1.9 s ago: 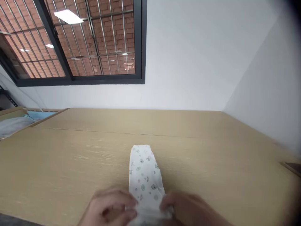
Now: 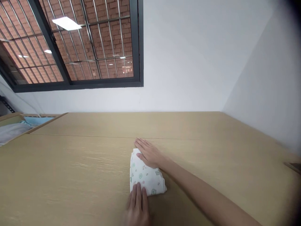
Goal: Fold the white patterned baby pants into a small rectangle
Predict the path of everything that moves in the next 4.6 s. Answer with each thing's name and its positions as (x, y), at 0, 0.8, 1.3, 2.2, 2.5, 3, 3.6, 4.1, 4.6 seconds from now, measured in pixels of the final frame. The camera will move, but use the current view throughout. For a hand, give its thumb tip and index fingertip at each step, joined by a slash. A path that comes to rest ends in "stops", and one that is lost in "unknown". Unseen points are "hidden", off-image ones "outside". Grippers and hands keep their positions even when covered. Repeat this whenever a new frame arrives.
white patterned baby pants: (146, 174) (145, 162) (143, 156) (142, 156) (143, 155) (142, 153) (146, 158) stops
left hand: (146, 203)/(145, 188) (139, 183)/(139, 169) (133, 158)/(131, 154) (143, 167)/(135, 150) (145, 170)/(140, 153) (136, 154)/(137, 153) (143, 168)/(144, 157) (152, 189)/(154, 170) (157, 197)/(155, 177)
right hand: (138, 154)/(134, 143) (156, 161)/(152, 164) (152, 149)/(151, 145) (146, 153)/(148, 142) (149, 167)/(145, 149) (149, 150)/(147, 148) (150, 143)/(148, 137) (143, 162)/(136, 155) (149, 151)/(146, 142)

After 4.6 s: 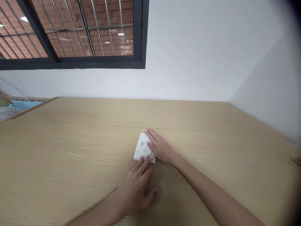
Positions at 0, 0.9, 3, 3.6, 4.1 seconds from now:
white patterned baby pants: (144, 149) (146, 149) outside (152, 160) (152, 152)
left hand: (155, 192)/(154, 170) (138, 154)/(135, 156) (56, 185)/(60, 179) (129, 133)/(128, 135) (134, 124)/(132, 122)
right hand: (148, 143)/(145, 132) (151, 142)/(149, 140) (183, 191)/(159, 176) (167, 134)/(163, 136) (163, 124)/(161, 124)

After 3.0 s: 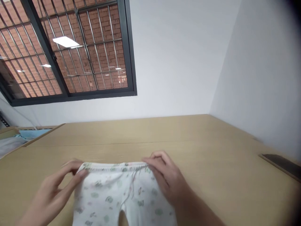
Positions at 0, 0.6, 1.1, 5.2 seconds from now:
white patterned baby pants: (123, 193) (148, 170) (149, 165) (140, 179)
left hand: (84, 173)/(83, 174) (127, 148)/(126, 150) (132, 140)/(129, 139) unknown
right hand: (154, 166)/(141, 161) (158, 145)/(155, 148) (155, 138)/(154, 138) (132, 146)/(131, 138)

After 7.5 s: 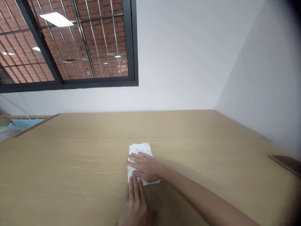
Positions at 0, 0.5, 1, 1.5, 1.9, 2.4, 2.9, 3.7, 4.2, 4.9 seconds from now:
white patterned baby pants: (142, 163) (142, 166) (142, 165) (141, 155) (140, 151) (140, 155) (140, 150) (142, 146) (138, 145) (137, 145)
left hand: (149, 204)/(140, 182) (149, 202)/(142, 181) (130, 185)/(137, 181) (135, 163)/(134, 158) (131, 150)/(129, 145) (138, 154)/(140, 143) (142, 158)/(132, 144) (134, 150)/(136, 149) (133, 152)/(132, 147) (145, 162)/(141, 150)
right hand: (133, 173)/(125, 163) (136, 152)/(132, 141) (151, 186)/(147, 169) (150, 154)/(148, 154) (149, 146)/(148, 141) (139, 151)/(136, 142) (144, 150)/(146, 139) (148, 143)/(146, 140) (141, 132)/(143, 126) (136, 147)/(131, 142)

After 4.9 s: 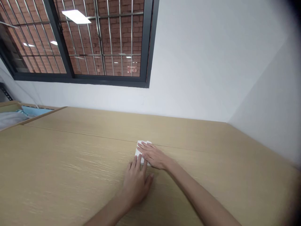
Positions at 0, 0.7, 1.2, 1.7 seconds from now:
left hand: (151, 174)/(146, 159) (136, 157)/(134, 157) (137, 158)/(137, 158) (137, 160)/(139, 160)
right hand: (142, 155)/(136, 148) (150, 146)/(148, 138) (150, 147)/(148, 145) (153, 152)/(151, 150)

